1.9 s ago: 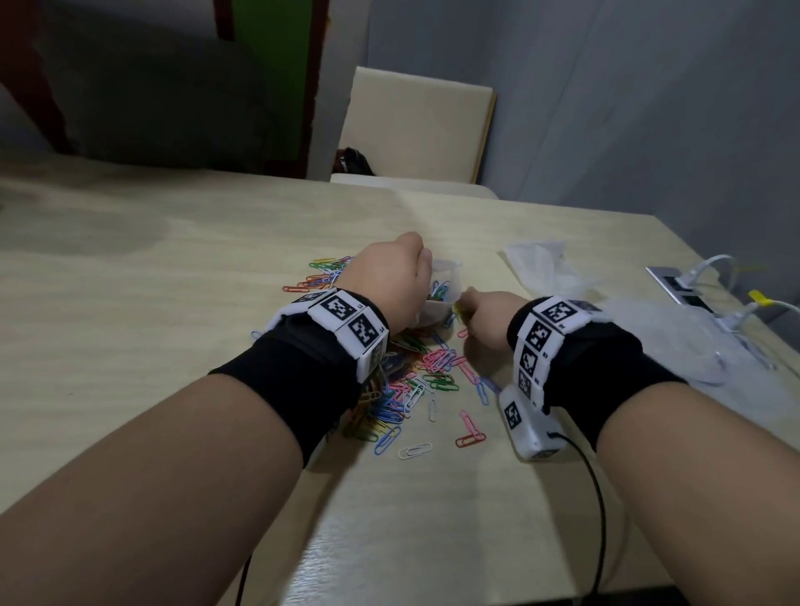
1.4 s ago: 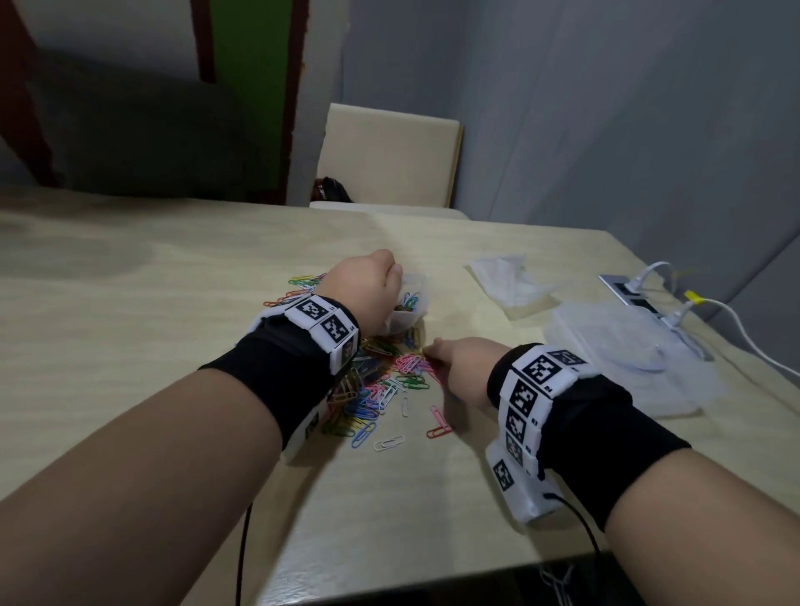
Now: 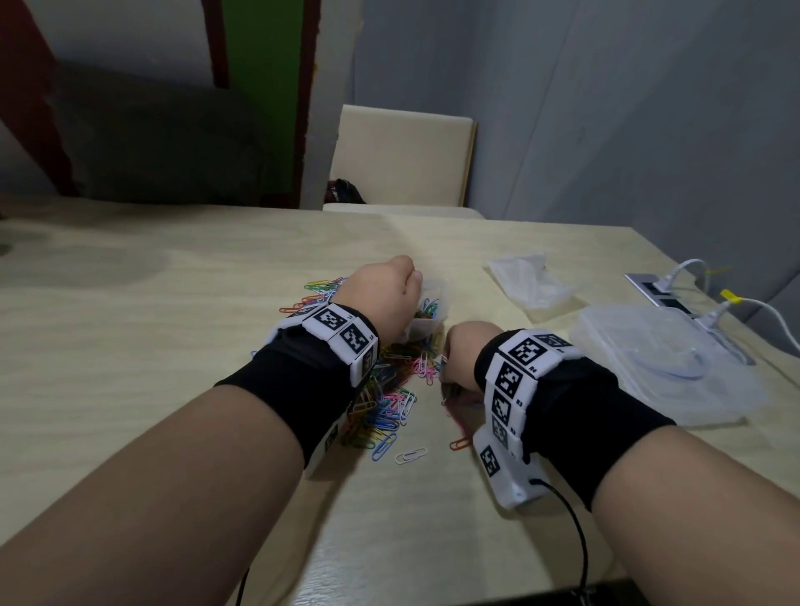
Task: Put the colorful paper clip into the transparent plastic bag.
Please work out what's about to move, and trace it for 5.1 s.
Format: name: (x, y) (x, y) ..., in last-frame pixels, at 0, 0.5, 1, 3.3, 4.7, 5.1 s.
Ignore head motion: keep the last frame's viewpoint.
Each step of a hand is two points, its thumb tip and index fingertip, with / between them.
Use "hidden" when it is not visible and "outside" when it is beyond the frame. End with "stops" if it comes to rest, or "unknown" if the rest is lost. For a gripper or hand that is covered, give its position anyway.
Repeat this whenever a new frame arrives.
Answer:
small transparent plastic bag: (426, 309) (427, 309) (428, 308) (358, 305) (370, 312) (361, 305)
bunch of colorful paper clips: (394, 387) (393, 389) (393, 389) (356, 372) stops
left hand: (417, 265)/(404, 281) (417, 264)/(404, 284) (417, 263)/(407, 282) (356, 270)/(344, 295) (371, 283)/(355, 309) (352, 262)/(342, 283)
right hand: (443, 368)/(445, 358) (452, 295)/(463, 291) (457, 289)/(452, 296) (358, 382)/(401, 347) (375, 299)/(380, 300) (358, 365)/(376, 338)

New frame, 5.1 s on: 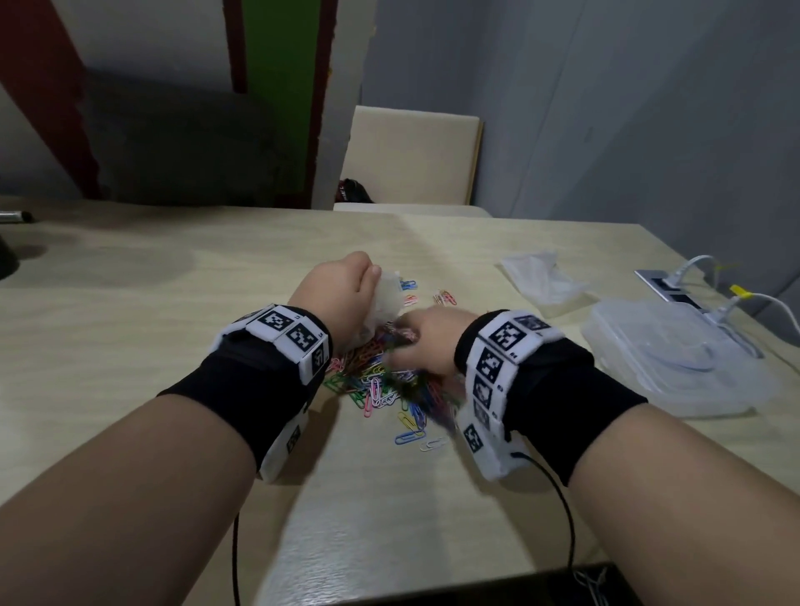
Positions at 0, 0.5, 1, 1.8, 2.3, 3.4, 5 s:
bunch of colorful paper clips: (381, 370) (391, 373) (387, 370) (380, 371) (401, 370) (380, 369) (380, 369)
right hand: (383, 359)/(398, 334) (432, 344)/(424, 343) (413, 287)/(417, 287) (407, 369)/(412, 350) (437, 331)/(437, 330) (421, 276)/(412, 274) (396, 290)/(404, 286)

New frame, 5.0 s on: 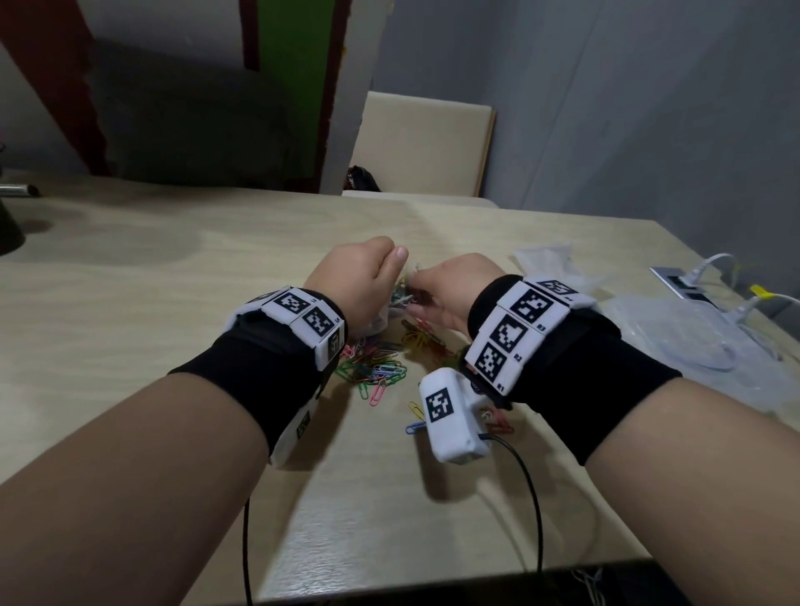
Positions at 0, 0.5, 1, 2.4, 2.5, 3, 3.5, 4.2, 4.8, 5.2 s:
small transparent plastic bag: (395, 300) (392, 284) (385, 274) (372, 259) (369, 256) (366, 258) (372, 266) (381, 275) (410, 302) (404, 307)
bunch of colorful paper clips: (390, 362) (390, 362) (390, 362) (390, 362) (390, 362) (399, 345) (419, 364) (414, 361) (424, 372) (411, 369)
left hand: (403, 246)/(383, 272) (380, 228)/(366, 254) (366, 221)/(354, 248) (340, 201)/(334, 224) (338, 200)/(332, 224) (337, 201)/(330, 226) (348, 210)/(337, 232) (369, 231)/(356, 251) (410, 251)/(394, 281) (408, 250)/(393, 280)
right hand: (408, 276)/(418, 272) (437, 274)/(414, 278) (420, 286)/(417, 263) (431, 280)/(421, 268) (419, 268)/(407, 254) (405, 294)/(387, 279) (457, 316)/(418, 309) (411, 353)/(427, 322) (458, 315)/(455, 310) (421, 274)/(428, 267)

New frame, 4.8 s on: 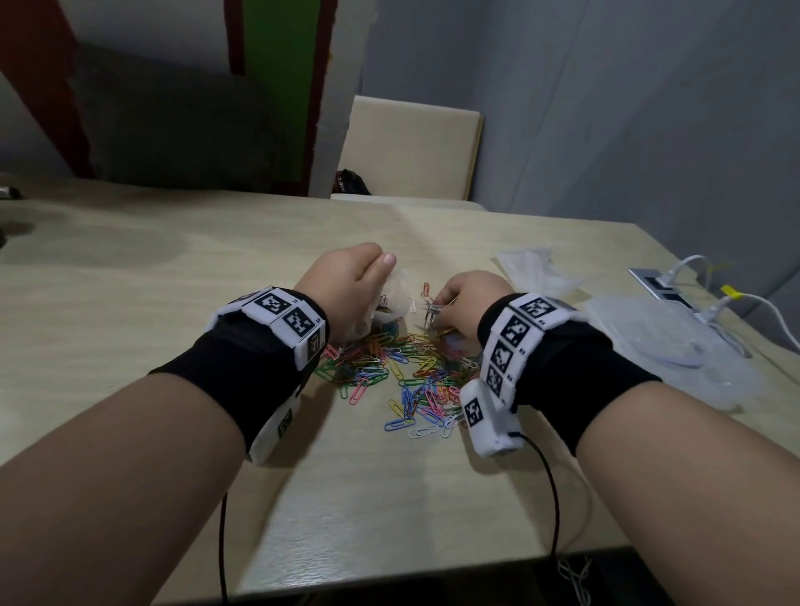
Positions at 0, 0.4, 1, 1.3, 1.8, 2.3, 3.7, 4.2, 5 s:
small transparent plastic bag: (390, 302) (384, 307) (383, 302) (385, 299) (387, 300) (380, 309) (303, 262) (310, 257) (314, 262)
bunch of colorful paper clips: (402, 370) (389, 367) (389, 367) (389, 367) (394, 371) (379, 367) stops
left hand: (389, 252)/(374, 282) (387, 252)/(373, 280) (383, 249)/(368, 277) (383, 248)/(368, 276) (385, 251)/(372, 278) (380, 257)/(377, 276) (289, 224)/(280, 239) (299, 216)/(293, 233) (304, 220)/(297, 237)
right hand: (439, 315)/(436, 310) (401, 274)/(408, 268) (423, 295)/(431, 305) (399, 366)/(422, 318) (427, 334)/(428, 327) (391, 277)/(394, 273) (415, 311)/(420, 308) (371, 278)/(373, 274) (334, 304)/(335, 286)

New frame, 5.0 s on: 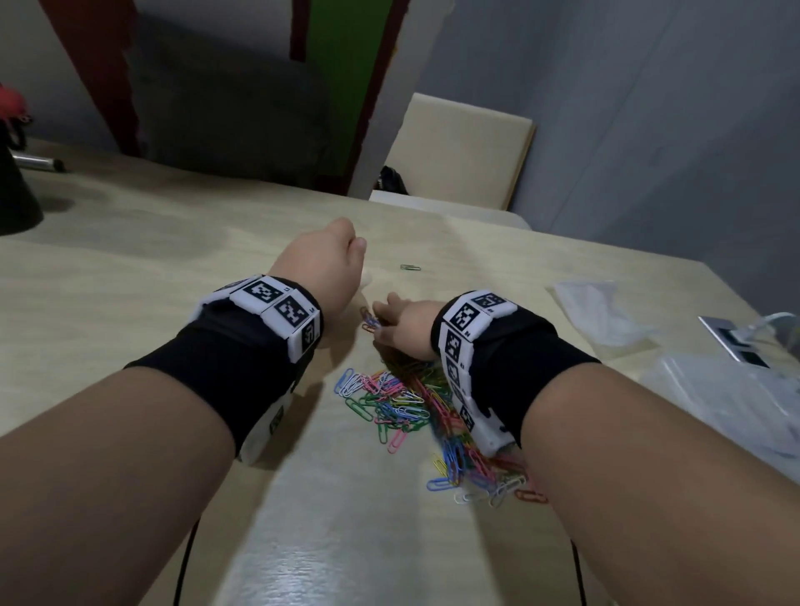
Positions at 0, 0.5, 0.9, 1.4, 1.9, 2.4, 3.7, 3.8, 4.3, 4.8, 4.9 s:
small transparent plastic bag: (364, 280) (366, 281) (367, 282) (363, 296) (364, 293) (358, 299) (355, 309) (365, 306) (403, 322) (410, 322) (412, 322)
bunch of colorful paper clips: (419, 410) (425, 404) (422, 405) (422, 405) (422, 405) (395, 409) (456, 465) (462, 464) (465, 451) stops
left hand: (360, 232)/(348, 250) (366, 236)/(353, 253) (365, 239)/(353, 255) (365, 243)/(353, 259) (365, 244)/(354, 258) (365, 246)/(352, 259) (370, 252)/(355, 267) (377, 254)/(363, 270) (416, 276)/(403, 293) (422, 276)/(407, 291) (423, 275)/(407, 292)
right hand: (378, 327)/(379, 303) (403, 323)/(409, 318) (417, 292)/(416, 267) (419, 324)/(421, 305) (430, 342)/(432, 345) (393, 369)/(387, 360) (430, 436)/(414, 429) (429, 425)/(419, 413) (428, 401)/(451, 372) (433, 379)/(473, 385) (417, 380)/(436, 366)

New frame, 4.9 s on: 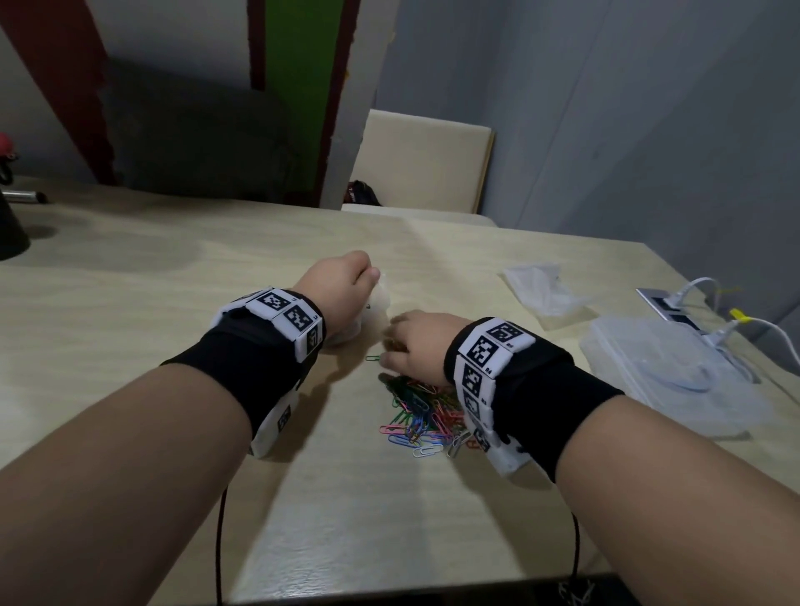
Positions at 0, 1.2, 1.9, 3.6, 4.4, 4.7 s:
small transparent plastic bag: (369, 306) (406, 323) (396, 326) (391, 327) (398, 323) (400, 323)
bunch of colorful paper clips: (425, 410) (433, 397) (415, 399) (415, 399) (421, 393) (410, 387)
left hand: (374, 264)/(363, 280) (412, 275)/(402, 295) (408, 269)/(397, 288) (406, 268)/(394, 291) stops
right hand: (376, 354)/(396, 345) (467, 360)/(463, 349) (421, 302)/(419, 310) (416, 292)/(415, 298) (416, 423)/(461, 373) (425, 398)/(435, 367)

